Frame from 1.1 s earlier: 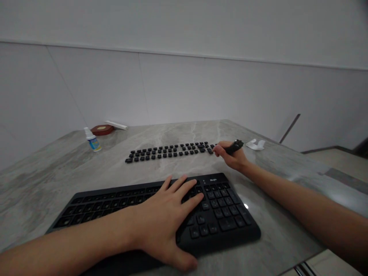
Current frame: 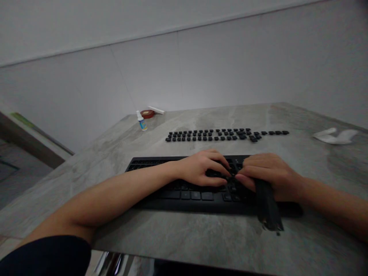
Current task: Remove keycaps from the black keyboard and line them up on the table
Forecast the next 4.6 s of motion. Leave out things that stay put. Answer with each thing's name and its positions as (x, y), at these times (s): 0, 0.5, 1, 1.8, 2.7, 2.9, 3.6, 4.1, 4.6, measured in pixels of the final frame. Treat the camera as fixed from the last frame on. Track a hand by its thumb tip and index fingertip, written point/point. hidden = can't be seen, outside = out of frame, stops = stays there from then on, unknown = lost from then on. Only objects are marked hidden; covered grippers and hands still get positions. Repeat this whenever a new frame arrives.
black keycap prying tool: (266, 203) (254, 208) (271, 211) (265, 220) (249, 187) (249, 182) (248, 179) (245, 164) (244, 162)
left hand: (226, 185)/(230, 181) (225, 187)/(229, 184) (223, 189)/(229, 190) (222, 188)/(234, 190) (220, 190)/(231, 187) (220, 190)/(230, 187) (220, 190)/(229, 186) (219, 189)/(234, 186) (220, 189)/(235, 185)
right hand: (239, 178)/(243, 183) (242, 188)/(236, 180) (252, 195)/(236, 184) (254, 198)/(245, 188) (244, 180)/(234, 175) (249, 181)/(235, 180) (250, 182)/(243, 183) (246, 177)/(233, 176) (247, 178)/(234, 172)

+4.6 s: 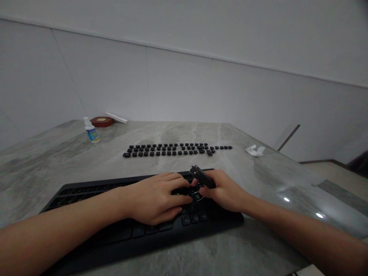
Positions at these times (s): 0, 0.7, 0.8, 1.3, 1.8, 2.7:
black keycap prying tool: (202, 177) (200, 176) (197, 182) (197, 185) (203, 177) (209, 177)
left hand: (180, 210)/(194, 203) (181, 209)/(199, 197) (180, 210)/(198, 194) (180, 209)/(197, 190) (179, 210)/(204, 198) (184, 209)/(207, 195)
right hand: (204, 192)/(194, 188) (201, 190)/(198, 192) (200, 192)/(200, 193) (202, 193)/(203, 195) (201, 190)/(199, 190) (206, 193)/(203, 199)

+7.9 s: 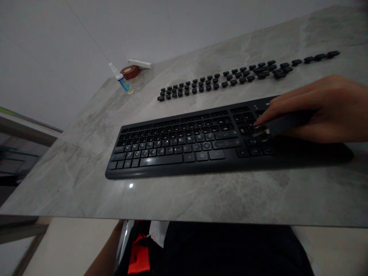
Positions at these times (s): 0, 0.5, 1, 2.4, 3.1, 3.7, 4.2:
black keycap prying tool: (282, 125) (270, 123) (327, 43) (313, 55) (267, 102) outside (351, 120)
right hand: (273, 134)/(258, 128) (263, 126)/(257, 124) (314, 58)/(316, 61) (302, 63)/(305, 69) (274, 104)/(264, 106) (278, 156)/(275, 123) (270, 109)/(260, 110)

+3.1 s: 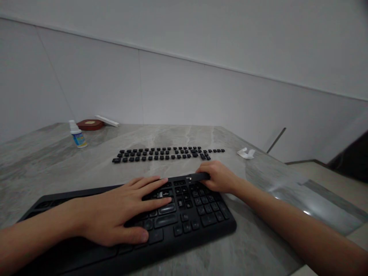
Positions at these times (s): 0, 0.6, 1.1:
black keycap prying tool: (198, 177) (234, 229) (225, 203)
left hand: (144, 238)/(172, 202) (196, 199)/(192, 198) (187, 183)/(186, 184)
right hand: (202, 179)/(197, 180) (198, 235)/(196, 203) (195, 189)/(189, 190)

